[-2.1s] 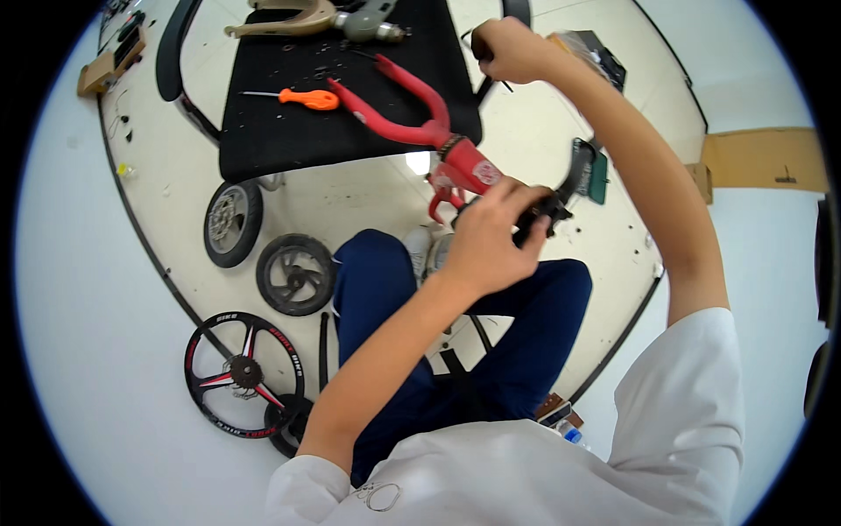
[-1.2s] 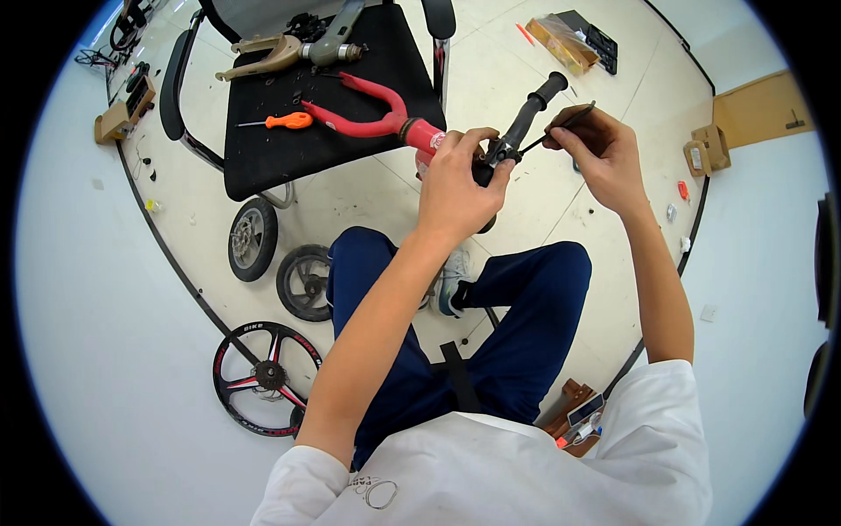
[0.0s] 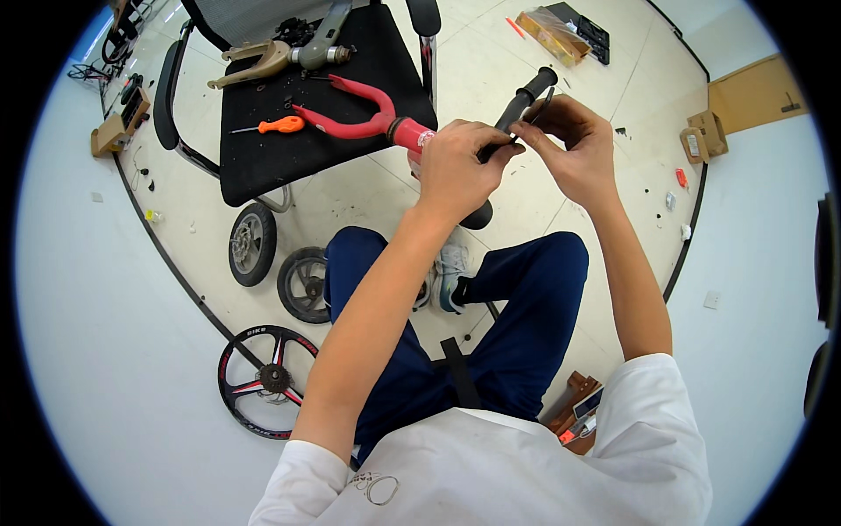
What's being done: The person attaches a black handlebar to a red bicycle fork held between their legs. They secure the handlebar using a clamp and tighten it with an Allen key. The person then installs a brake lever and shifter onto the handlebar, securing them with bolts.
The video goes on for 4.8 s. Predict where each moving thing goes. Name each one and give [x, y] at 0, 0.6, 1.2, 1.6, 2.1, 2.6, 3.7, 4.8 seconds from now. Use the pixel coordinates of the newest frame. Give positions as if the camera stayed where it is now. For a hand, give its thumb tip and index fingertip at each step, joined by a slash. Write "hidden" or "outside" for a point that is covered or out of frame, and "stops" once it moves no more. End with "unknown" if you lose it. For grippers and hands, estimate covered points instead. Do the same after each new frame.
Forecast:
black Allen key: [539, 112] [515, 134] [513, 121] [518, 126] [512, 121] [537, 135] [524, 142] [527, 139]
right hand: [521, 128]/[519, 113] [519, 132]/[512, 120] [533, 120]/[516, 100] [523, 116]/[542, 119] [527, 115]/[513, 97] [521, 136]/[524, 115] [531, 128]/[530, 112] [527, 120]/[540, 124]

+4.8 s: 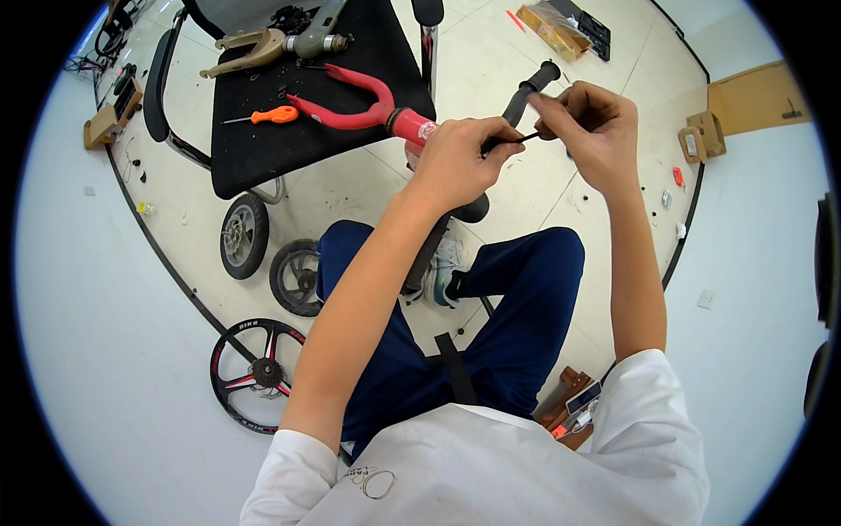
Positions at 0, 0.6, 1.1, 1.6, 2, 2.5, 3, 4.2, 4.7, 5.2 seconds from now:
black Allen key: [531, 135] [525, 131] [535, 136] [529, 125] [528, 115] [520, 122] [517, 141] [522, 160] [509, 156] [500, 169]
left hand: [516, 150]/[514, 142] [518, 142]/[513, 130] [518, 148]/[514, 139] [512, 148]/[512, 139] [519, 154]/[511, 143] [512, 148]/[514, 138] [509, 148]/[515, 139] [499, 137]/[496, 131] [501, 138]/[496, 129] [498, 159]/[501, 124]
right hand: [532, 116]/[545, 120] [533, 109]/[544, 104] [535, 103]/[547, 112] [539, 118]/[539, 113] [526, 116]/[533, 106] [522, 121]/[537, 116] [515, 145]/[522, 126] [528, 160]/[526, 155] [517, 163]/[512, 153] [514, 163]/[510, 156]

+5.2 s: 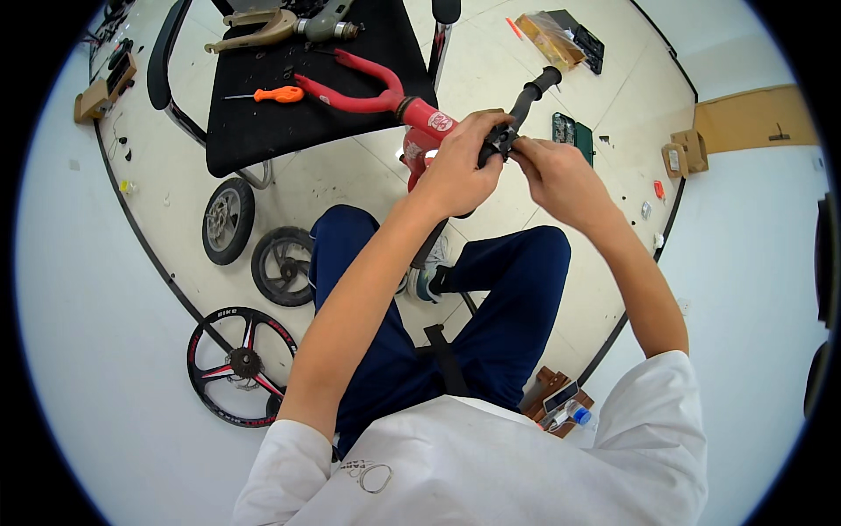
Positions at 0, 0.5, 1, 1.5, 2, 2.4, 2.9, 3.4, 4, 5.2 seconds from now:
black Allen key: [504, 162] [496, 173] [486, 186] [512, 149] [531, 121] [516, 176] [483, 79] [522, 183] [538, 124] [450, 121]
black handlebar on red bicycle fork and frame: [499, 141] [497, 147] [496, 146] [494, 134] [498, 138] [498, 135] [498, 139] [498, 133] [499, 136] [481, 146]
left hand: [501, 154]/[506, 121] [503, 163]/[502, 144] [502, 159]/[503, 144] [477, 171]/[475, 126] [469, 187]/[458, 195] [469, 185]/[459, 191] [463, 187]/[451, 195] [466, 182]/[456, 192] [469, 185]/[456, 198] [470, 184]/[458, 191]
right hand: [517, 158]/[512, 152] [519, 159]/[516, 156] [506, 217]/[497, 196] [471, 192]/[443, 171] [539, 99]/[547, 106] [527, 218]/[518, 194] [477, 92]/[476, 79] [525, 219]/[532, 211] [540, 96]/[554, 118] [485, 127]/[477, 109]

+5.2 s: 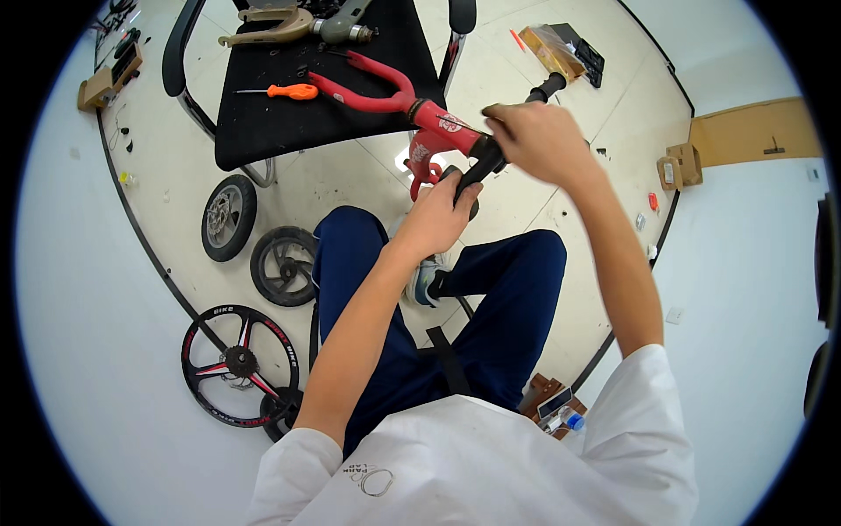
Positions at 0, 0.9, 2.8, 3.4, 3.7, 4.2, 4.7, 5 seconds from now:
black Allen key: [467, 126] [549, 157] [488, 210] [517, 168] [529, 154] [549, 131] [547, 133] [544, 145]
black handlebar on red bicycle fork and frame: [493, 153] [515, 144] [508, 138] [510, 149] [512, 138] stops
left hand: [481, 188]/[468, 195] [485, 190]/[470, 202] [474, 190]/[464, 196] [467, 223]/[466, 201] [485, 201]/[471, 193] [485, 190]/[469, 204] stops
right hand: [500, 134]/[492, 117] [557, 161]/[565, 157] [475, 178]/[492, 186] [463, 218]/[482, 221] [496, 187]/[517, 202] [605, 150]/[604, 155] [578, 189]/[586, 178] [534, 220]/[547, 207]

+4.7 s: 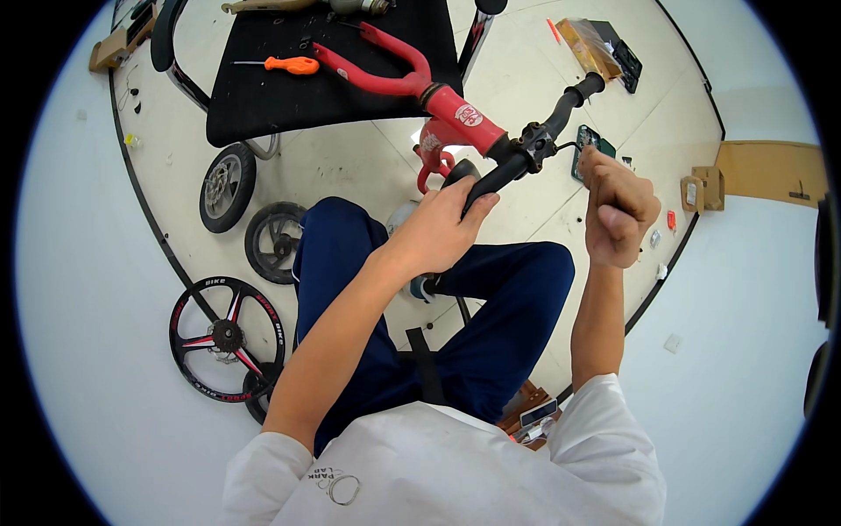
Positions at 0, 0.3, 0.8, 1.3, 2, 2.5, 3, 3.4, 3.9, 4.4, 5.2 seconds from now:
black Allen key: [573, 146] [567, 158] [565, 159] [546, 216] [502, 209] [566, 149] [562, 149] [556, 150] [543, 159] [546, 151] [547, 161]
black handlebar on red bicycle fork and frame: [534, 145] [534, 146] [536, 142] [526, 148] [521, 149] [526, 147] [526, 149] [520, 151] stops
left hand: [492, 199]/[475, 208] [492, 200]/[476, 209] [494, 197]/[478, 207] [480, 202]/[468, 199] [474, 213]/[474, 204] [477, 204]/[477, 172] [478, 207]/[483, 168] [472, 208]/[480, 168] [461, 214]/[468, 175] stops
right hand: [600, 222]/[611, 207] [541, 245]/[558, 235] [534, 244]/[554, 234] [610, 210]/[605, 213] [525, 209]/[529, 199] [575, 159]/[575, 154] [572, 157]/[569, 152] [569, 149]/[561, 144] [554, 160]/[551, 160] [555, 156]/[547, 152] [557, 164]/[552, 162]

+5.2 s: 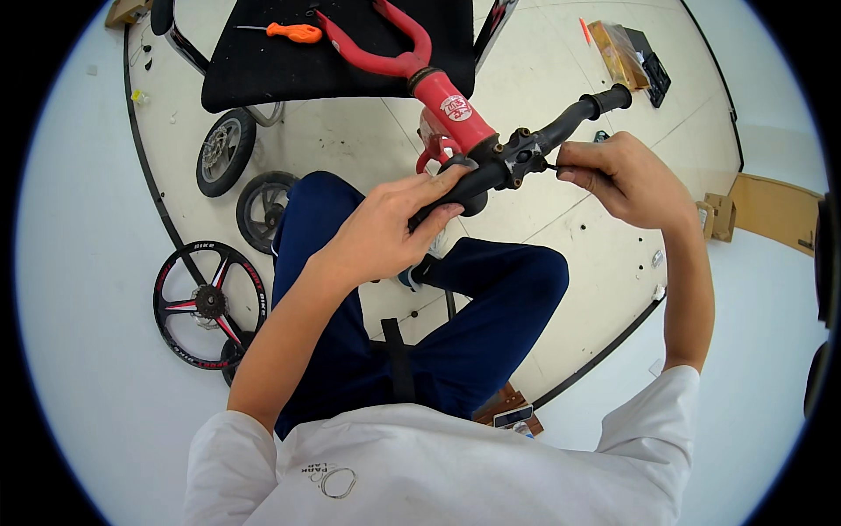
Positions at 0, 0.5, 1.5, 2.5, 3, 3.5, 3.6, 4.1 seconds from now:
black Allen key: [553, 167] [534, 174] [562, 188] [608, 153] [553, 190] [582, 143] [586, 137] [565, 114]
black handlebar on red bicycle fork and frame: [522, 156] [503, 163] [531, 152] [532, 152] [533, 150] [534, 157] [543, 163] [531, 162]
left hand: [453, 213]/[465, 170] [427, 222]/[441, 181] [472, 204]/[480, 166] [467, 199]/[476, 167] [463, 198]/[473, 165] [470, 210]/[477, 177] [477, 211]/[483, 180] [459, 209]/[467, 177]
right hand: [564, 173]/[559, 169] [547, 174]/[539, 174] [543, 224]/[547, 210] [628, 137]/[629, 150] [508, 224]/[521, 246] [519, 42]/[529, 41] [544, 56]/[557, 57] [570, 128]/[558, 79]

